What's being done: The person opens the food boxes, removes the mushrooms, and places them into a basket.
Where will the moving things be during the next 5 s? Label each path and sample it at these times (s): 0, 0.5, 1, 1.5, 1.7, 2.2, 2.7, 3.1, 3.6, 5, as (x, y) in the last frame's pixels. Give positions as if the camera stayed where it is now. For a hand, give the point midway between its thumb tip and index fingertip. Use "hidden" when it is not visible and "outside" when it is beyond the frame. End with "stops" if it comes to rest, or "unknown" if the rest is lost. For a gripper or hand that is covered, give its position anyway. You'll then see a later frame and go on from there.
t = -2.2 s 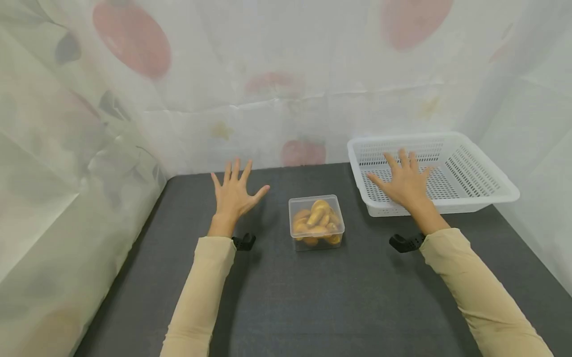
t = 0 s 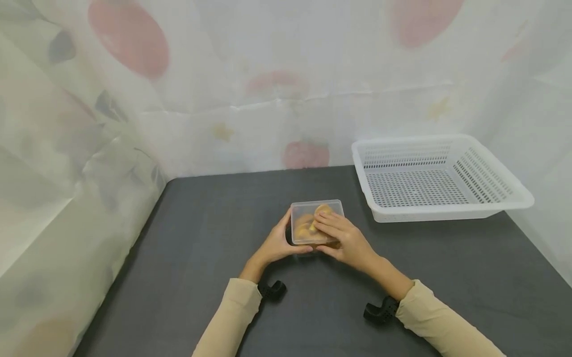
left hand: (297, 225) (298, 225) (297, 225) (298, 225) (299, 226) (299, 225) (294, 222) (290, 220) (290, 222) (289, 211)
right hand: (310, 238) (307, 236) (307, 234) (307, 235) (307, 235) (309, 229) (319, 220) (326, 209) (328, 197) (321, 171)

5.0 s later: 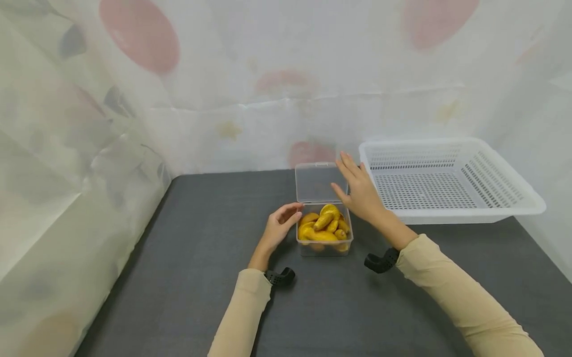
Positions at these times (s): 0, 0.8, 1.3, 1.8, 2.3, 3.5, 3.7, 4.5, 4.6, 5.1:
small yellow mushroom: (326, 216) (326, 216) (326, 216) (326, 216) (326, 216) (323, 221) (322, 221) (326, 212) (327, 211) (345, 197)
right hand: (328, 172) (326, 166) (332, 165) (327, 187) (317, 214) (315, 223) (316, 222) (320, 213) (322, 211) (343, 196)

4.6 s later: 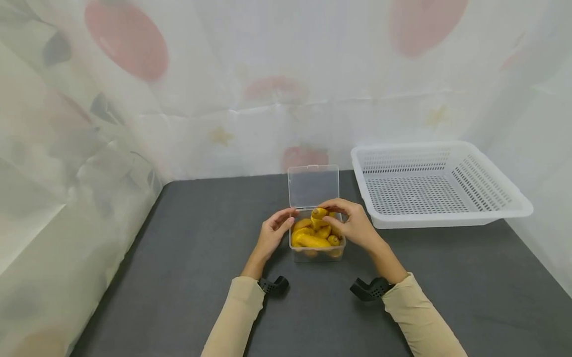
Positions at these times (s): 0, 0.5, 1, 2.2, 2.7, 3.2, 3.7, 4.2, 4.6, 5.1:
small yellow mushroom: (320, 215) (338, 202) (356, 193) (380, 206) stops
right hand: (315, 215) (336, 200) (357, 191) (380, 194) (345, 216) (324, 225) (313, 233) (300, 239) stops

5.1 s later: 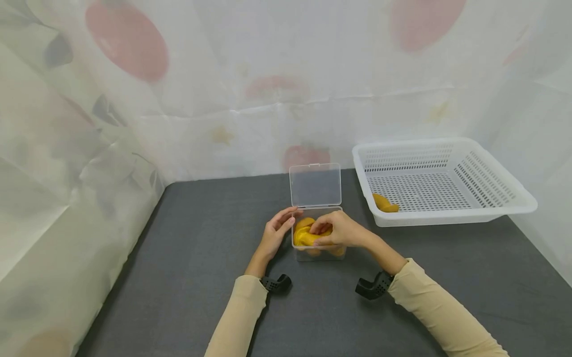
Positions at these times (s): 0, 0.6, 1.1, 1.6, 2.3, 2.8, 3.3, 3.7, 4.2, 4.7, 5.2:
thick-stemmed yellow mushroom: (311, 238) (311, 238) (311, 229) (314, 219) (333, 204) (355, 192) (379, 185) (387, 186) (390, 196) (430, 190) (430, 190)
right hand: (306, 240) (306, 239) (306, 229) (310, 219) (330, 206) (351, 195) (377, 187) (385, 187) (389, 190) (373, 200) (351, 213)

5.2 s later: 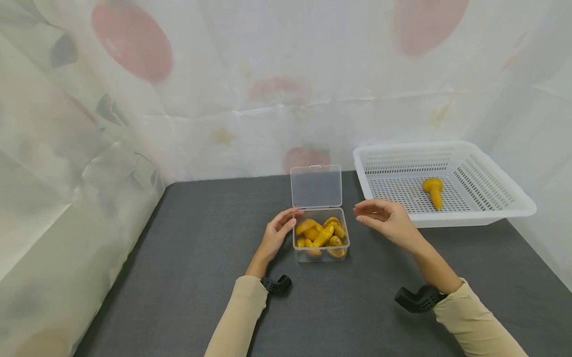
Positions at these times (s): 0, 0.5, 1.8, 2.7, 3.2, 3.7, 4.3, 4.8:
long-stemmed yellow mushroom: (324, 236) (324, 236) (322, 237) (316, 230) (313, 234) (314, 233) (317, 228) (324, 224)
right hand: (351, 215) (330, 225) (322, 233) (320, 221) (317, 228) (315, 231) (320, 226) (329, 221)

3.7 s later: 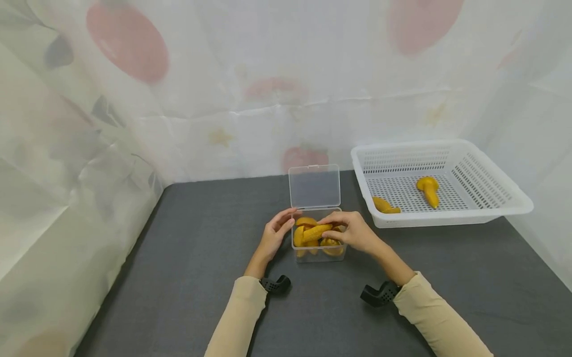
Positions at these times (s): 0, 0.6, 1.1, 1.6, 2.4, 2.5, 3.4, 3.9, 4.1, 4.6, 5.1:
long-stemmed yellow mushroom: (313, 233) (316, 228) (323, 223) (345, 208) (380, 191) (383, 190) (392, 205) stops
right hand: (314, 231) (319, 226) (328, 221) (351, 209) (388, 193) (391, 191) (410, 192) (397, 200) (391, 203) (368, 213) (346, 217)

